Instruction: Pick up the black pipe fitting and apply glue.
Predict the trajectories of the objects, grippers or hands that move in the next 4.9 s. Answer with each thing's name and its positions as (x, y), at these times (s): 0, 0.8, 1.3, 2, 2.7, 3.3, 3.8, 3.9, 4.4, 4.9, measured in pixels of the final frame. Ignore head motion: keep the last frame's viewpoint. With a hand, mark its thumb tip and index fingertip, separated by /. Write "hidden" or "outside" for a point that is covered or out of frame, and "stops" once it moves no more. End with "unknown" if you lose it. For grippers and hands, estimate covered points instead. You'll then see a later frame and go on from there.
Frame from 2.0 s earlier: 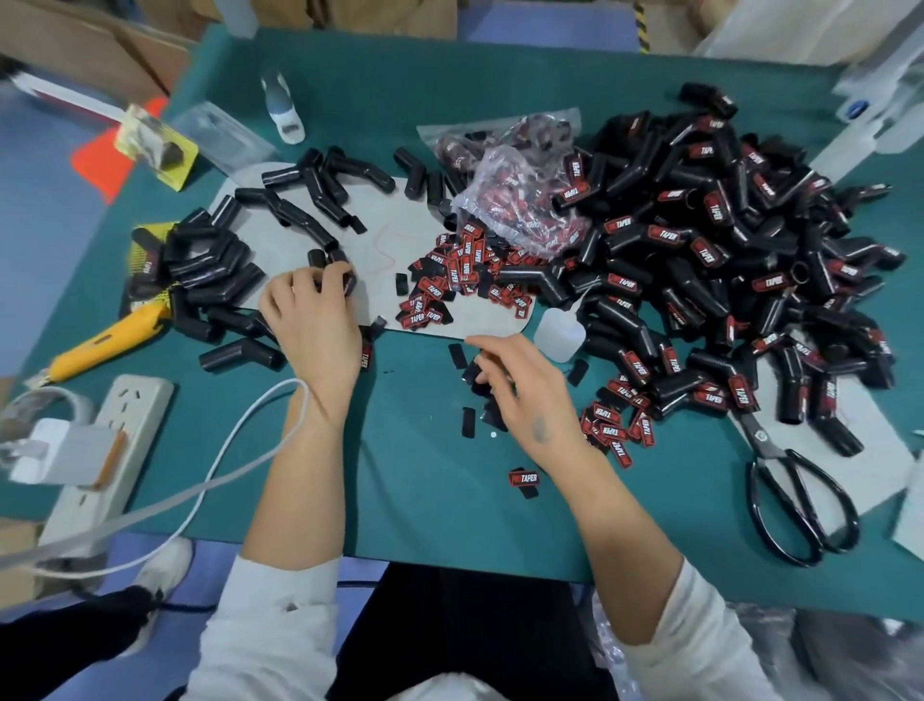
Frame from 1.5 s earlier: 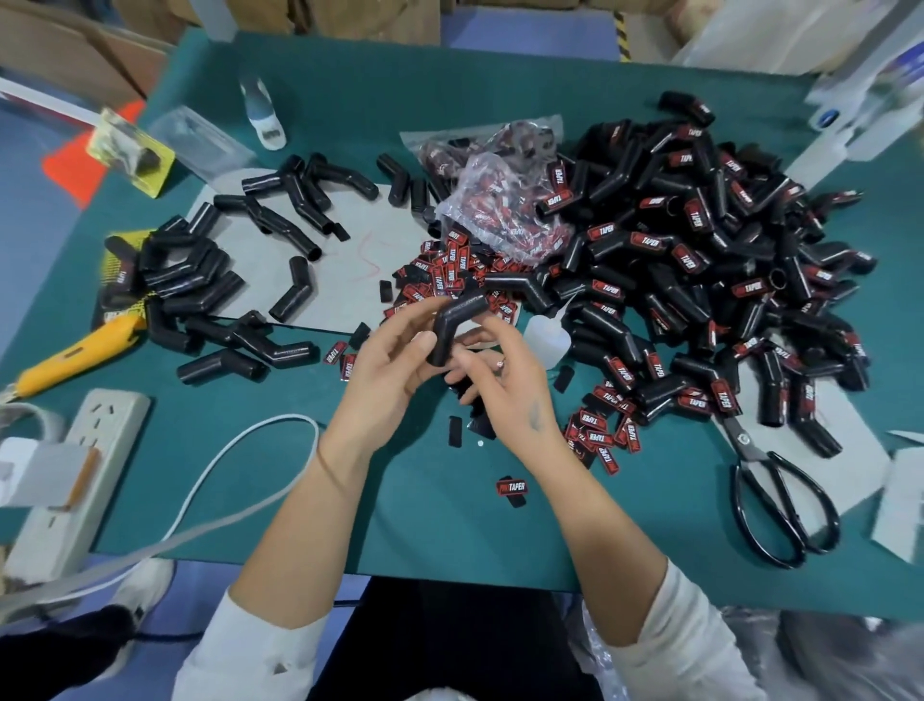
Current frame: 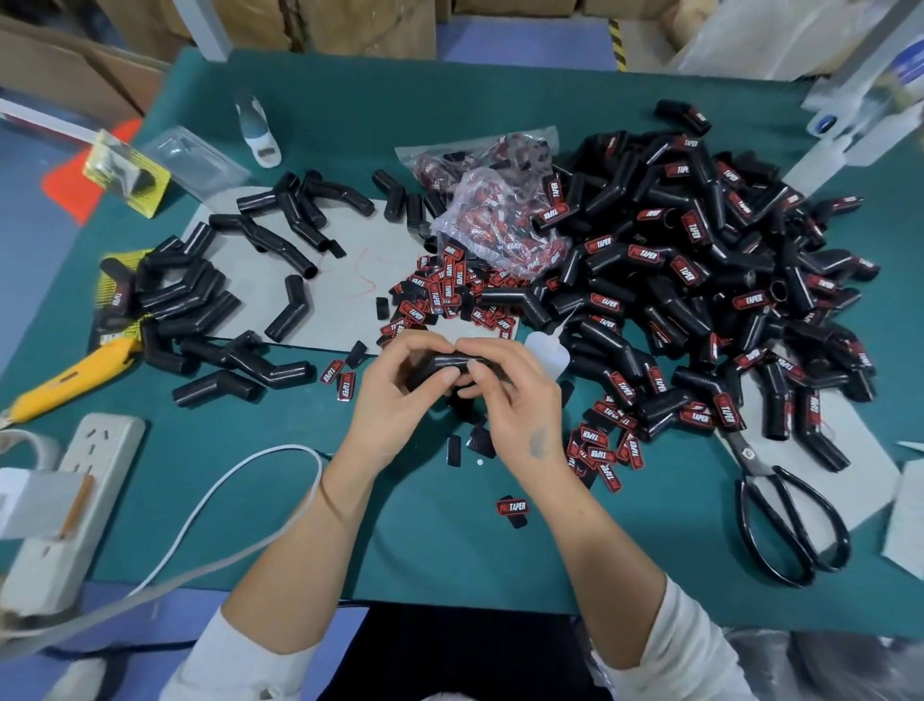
black angled pipe fitting: (437, 364) (448, 322) (452, 336) (437, 330) (450, 335) (451, 335) (452, 335) (452, 336) (451, 335) (433, 324)
white glue bottle with nozzle: (544, 354) (558, 347) (573, 337) (594, 346) (585, 350) (583, 351) (584, 352) (585, 352) (585, 352) (575, 352)
left hand: (451, 369)/(451, 346) (441, 332)/(455, 299) (452, 355)/(455, 305) (435, 349)/(442, 305) (455, 357)/(450, 316) (457, 359)/(454, 314) (460, 360)/(455, 316) (460, 361)/(455, 318) (455, 362)/(456, 320) (438, 345)/(448, 336)
right hand: (479, 363)/(464, 346) (553, 360)/(564, 341) (570, 322)/(578, 310) (590, 333)/(596, 321) (577, 348)/(593, 314) (574, 347)/(592, 326) (571, 351)/(590, 331) (570, 351)/(591, 331) (575, 347)/(592, 328) (565, 347)/(577, 331)

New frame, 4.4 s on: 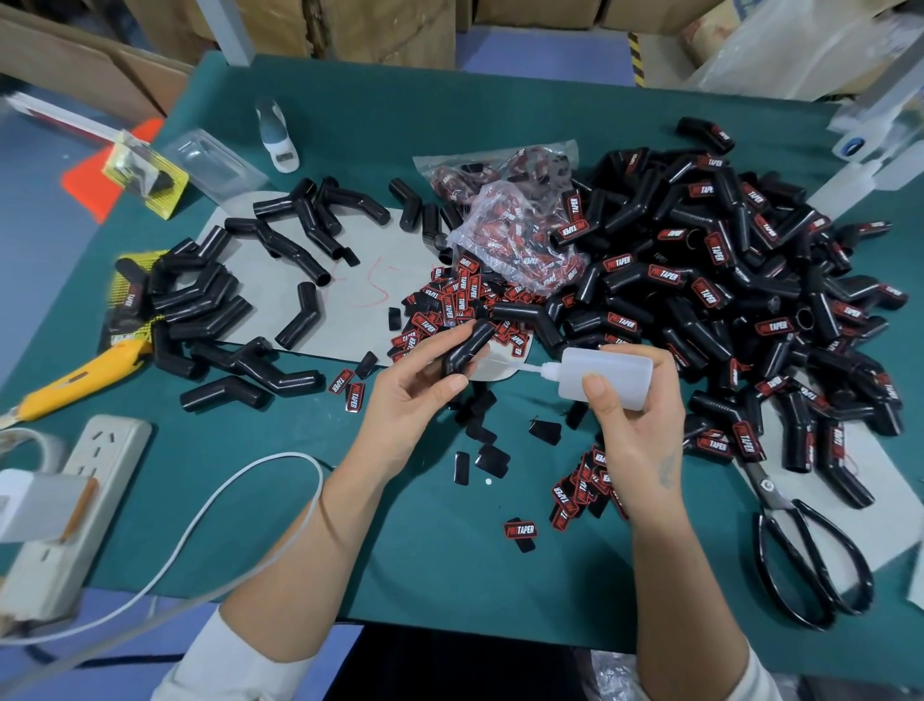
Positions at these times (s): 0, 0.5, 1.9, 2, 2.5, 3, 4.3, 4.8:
black angled pipe fitting: (463, 351) (446, 339) (432, 330) (451, 335) (478, 343) (408, 280) (472, 340) (438, 331)
white glue bottle with nozzle: (603, 377) (592, 377) (537, 423) (531, 434) (523, 439) (523, 439) (570, 417) (578, 410)
left hand: (466, 379)/(469, 336) (450, 361)/(461, 352) (436, 351)/(447, 346) (452, 355)/(463, 354) (474, 361)/(486, 361) (405, 290)/(416, 286) (468, 342)/(496, 322) (440, 348)/(454, 304)
right hand: (592, 371)/(611, 352) (582, 370)/(594, 354) (522, 428)/(516, 381) (509, 434)/(497, 393) (500, 377)/(495, 395) (506, 382)/(488, 382) (570, 371)/(545, 370) (581, 360)/(561, 359)

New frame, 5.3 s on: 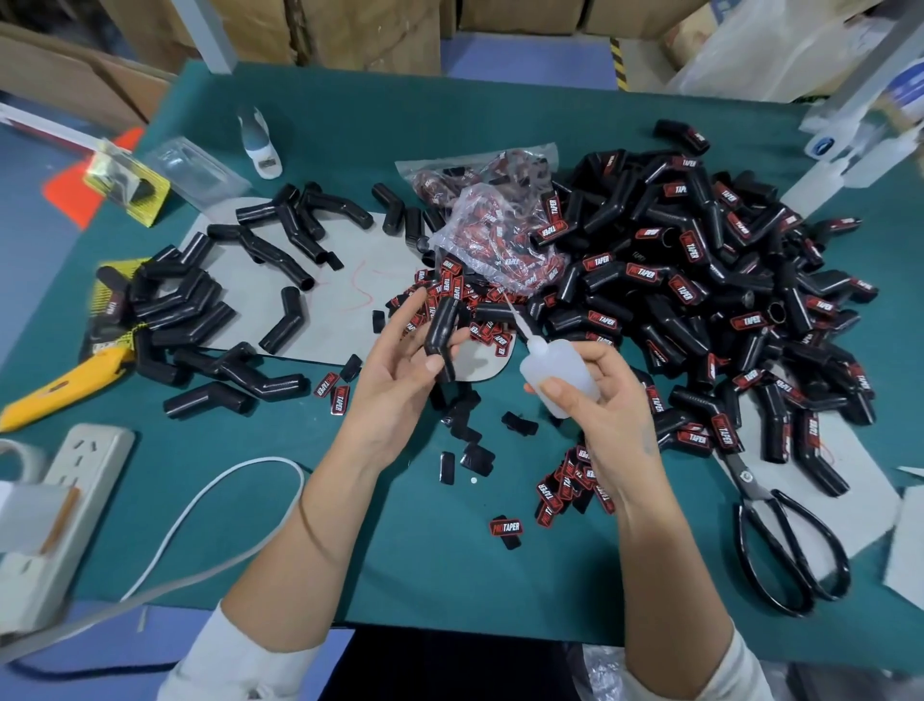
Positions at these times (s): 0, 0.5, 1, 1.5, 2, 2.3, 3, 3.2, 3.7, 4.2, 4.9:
black angled pipe fitting: (439, 332) (443, 338) (450, 343) stops
white glue bottle with nozzle: (559, 376) (589, 364) (582, 374) stops
left hand: (444, 359)/(431, 300) (446, 357)/(441, 308) (447, 364)/(453, 326) (447, 362)/(459, 325) stops
right hand: (544, 372)/(556, 344) (573, 367)/(595, 349) (566, 377)/(591, 353) (569, 377)/(587, 358) stops

